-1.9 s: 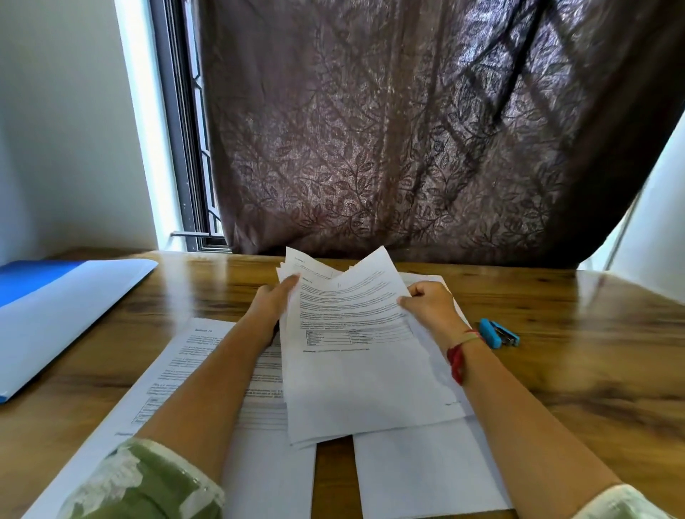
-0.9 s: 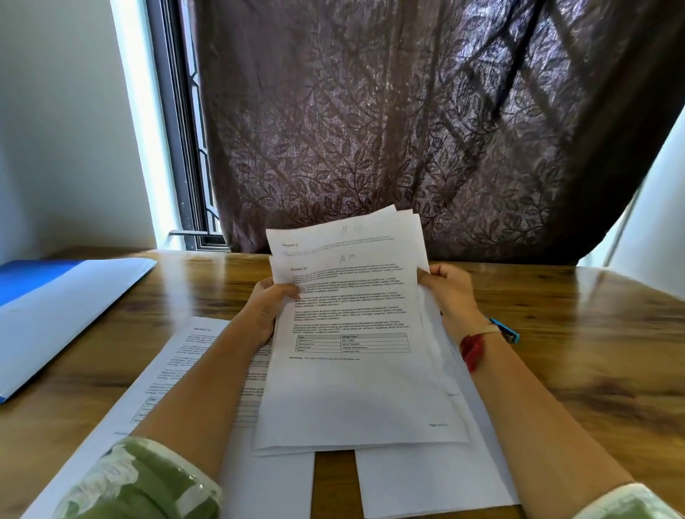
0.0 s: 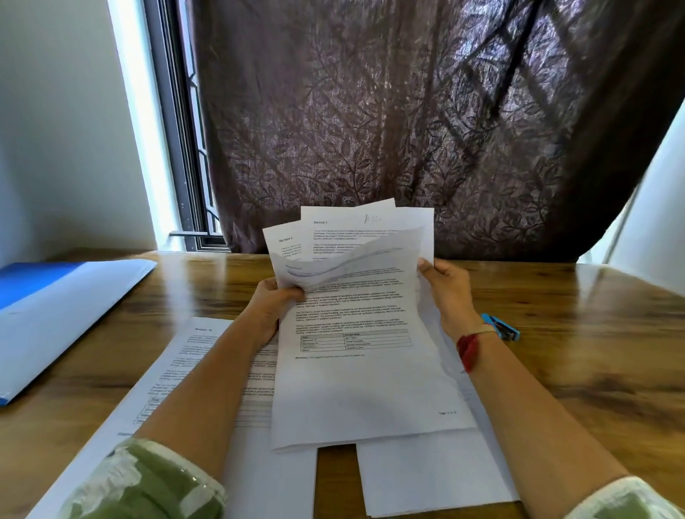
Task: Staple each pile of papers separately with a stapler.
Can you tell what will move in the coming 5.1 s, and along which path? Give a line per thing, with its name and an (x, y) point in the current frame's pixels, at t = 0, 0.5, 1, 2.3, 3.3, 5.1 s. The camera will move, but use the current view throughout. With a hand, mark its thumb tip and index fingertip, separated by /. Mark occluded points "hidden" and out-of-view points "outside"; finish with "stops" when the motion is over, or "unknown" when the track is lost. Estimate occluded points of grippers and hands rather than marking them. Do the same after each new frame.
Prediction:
stack of printed papers: (359, 342) (354, 339) (349, 343) (330, 351) (348, 352) (332, 357)
single printed sheet: (391, 241) (429, 264) (427, 284) (415, 304) (471, 257) (368, 325)
left hand: (307, 301)/(311, 285) (300, 305)/(309, 287) (298, 299)/(295, 284) (305, 298)/(307, 260) (302, 302)/(308, 289) (300, 291)/(298, 287)
right hand: (419, 261)/(413, 266) (443, 239)/(439, 255) (430, 279)/(426, 272) (454, 284)/(454, 283) (504, 279)/(508, 268) (394, 318)/(382, 295)

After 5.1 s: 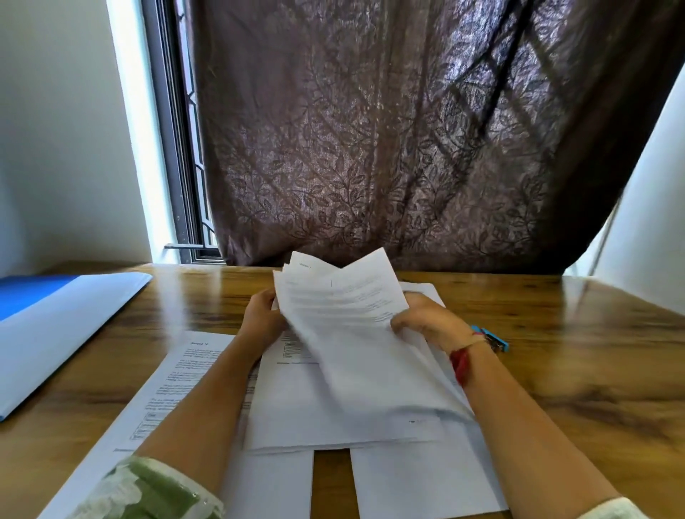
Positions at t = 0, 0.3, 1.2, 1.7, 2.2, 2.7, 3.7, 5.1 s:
stack of printed papers: (326, 369) (325, 328) (331, 314) (332, 308) (328, 308) (328, 305) (301, 375) (335, 356)
single printed sheet: (362, 337) (373, 396) (365, 411) (378, 427) (374, 436) (373, 430) (378, 320) (477, 230)
left hand: (295, 304)/(293, 300) (289, 298)/(290, 310) (292, 295)/(295, 295) (294, 307)/(293, 295) (294, 306)/(291, 293) (292, 306)/(285, 282) (289, 302)/(290, 294) (288, 311)/(277, 309)
right hand: (387, 330)/(376, 307) (372, 306)/(382, 312) (391, 270)/(394, 274) (384, 325)/(379, 314) (376, 331)/(371, 325) (386, 304)/(388, 299) (422, 276)/(414, 275) (492, 285)/(497, 274)

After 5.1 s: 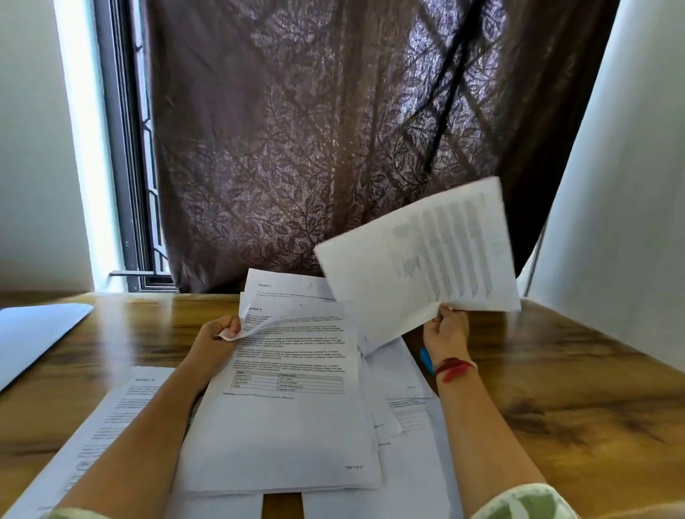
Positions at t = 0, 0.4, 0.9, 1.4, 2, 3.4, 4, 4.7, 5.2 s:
single printed sheet: (423, 259) (377, 272) (374, 321) (352, 322) hidden (404, 247) (372, 312) (393, 295) (454, 250)
left hand: (244, 340)/(232, 340) (247, 334)/(235, 337) (235, 331)/(241, 319) (238, 333)/(227, 312) (244, 331)/(241, 330) (241, 345)/(239, 315) (241, 341)/(253, 328) (248, 346)/(255, 350) (238, 346)/(241, 353)
right hand: (438, 309)/(442, 299) (415, 301)/(411, 285) (384, 304)/(380, 304) (346, 321)/(336, 318) (359, 310)/(366, 314) (436, 278)/(431, 273) (418, 323)/(412, 320) (427, 320)/(428, 317) (441, 312)/(447, 302)

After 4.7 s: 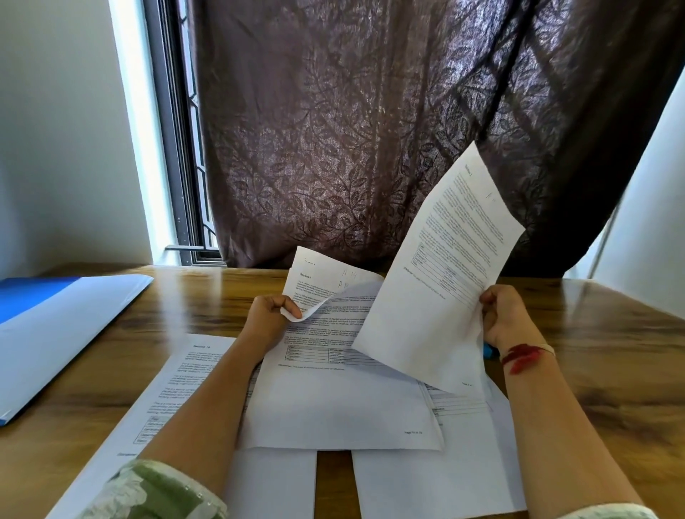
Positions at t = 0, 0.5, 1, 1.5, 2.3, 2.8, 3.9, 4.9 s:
stack of printed papers: (337, 364) (336, 367) (336, 363) (336, 348) (347, 354) (348, 360) (345, 372) (351, 366)
single printed sheet: (444, 273) (516, 225) (424, 258) (384, 281) hidden hidden hidden hidden
left hand: (294, 320)/(301, 324) (284, 320)/(288, 327) (286, 318)/(284, 322) (282, 313)/(281, 315) (298, 312)/(295, 292) (305, 317)/(308, 300) (308, 319)/(304, 314) (311, 318)/(303, 314)
right hand: (482, 300)/(483, 297) (496, 293)/(504, 281) (459, 303)/(449, 282) (404, 318)/(388, 311) (374, 288)/(375, 279) (400, 287)/(413, 273) (408, 266)/(407, 279) (425, 266)/(423, 269)

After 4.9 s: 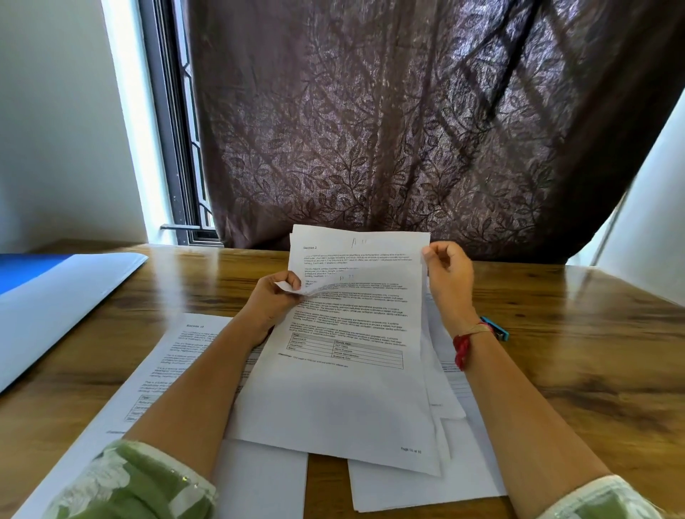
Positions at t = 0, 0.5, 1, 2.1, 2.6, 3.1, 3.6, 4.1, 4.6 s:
stack of printed papers: (348, 348) (340, 352) (344, 349) (343, 344) (344, 345) (342, 347) (341, 344) (341, 340) (347, 316)
left hand: (308, 299)/(299, 295) (300, 301)/(298, 268) (310, 295)/(303, 295) (300, 291)/(301, 291) (304, 293)/(303, 290) (300, 294)/(298, 287) (296, 297)/(297, 279) (298, 299)/(279, 260) (290, 280)/(289, 260)
right hand: (426, 248)/(424, 251) (390, 305)/(380, 295) (398, 287)/(409, 275) (405, 257)/(406, 256) (402, 269)/(404, 261) (408, 253)/(393, 262) (400, 275)/(395, 270) (403, 267)/(392, 265) (386, 295)/(383, 268)

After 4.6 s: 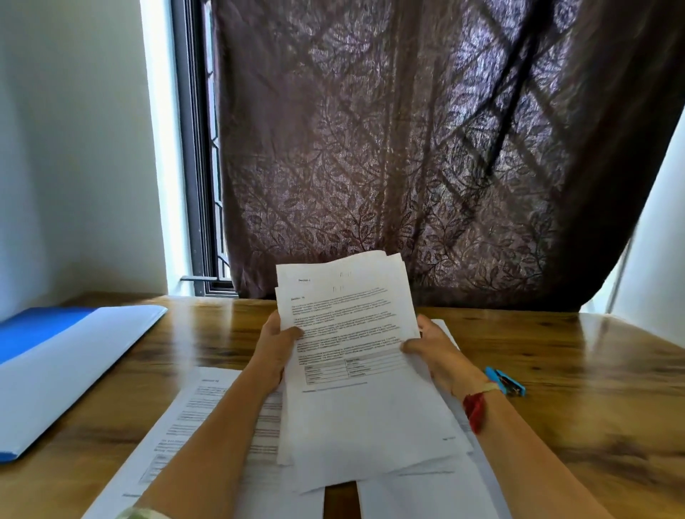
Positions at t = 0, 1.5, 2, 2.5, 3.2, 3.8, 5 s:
stack of printed papers: (359, 369) (363, 292) (354, 304) (345, 315) (365, 328) (347, 372) (353, 411)
left hand: (303, 333)/(302, 313) (301, 313)/(305, 305) unknown
right hand: (397, 348)/(393, 320) (408, 322)/(409, 296) unknown

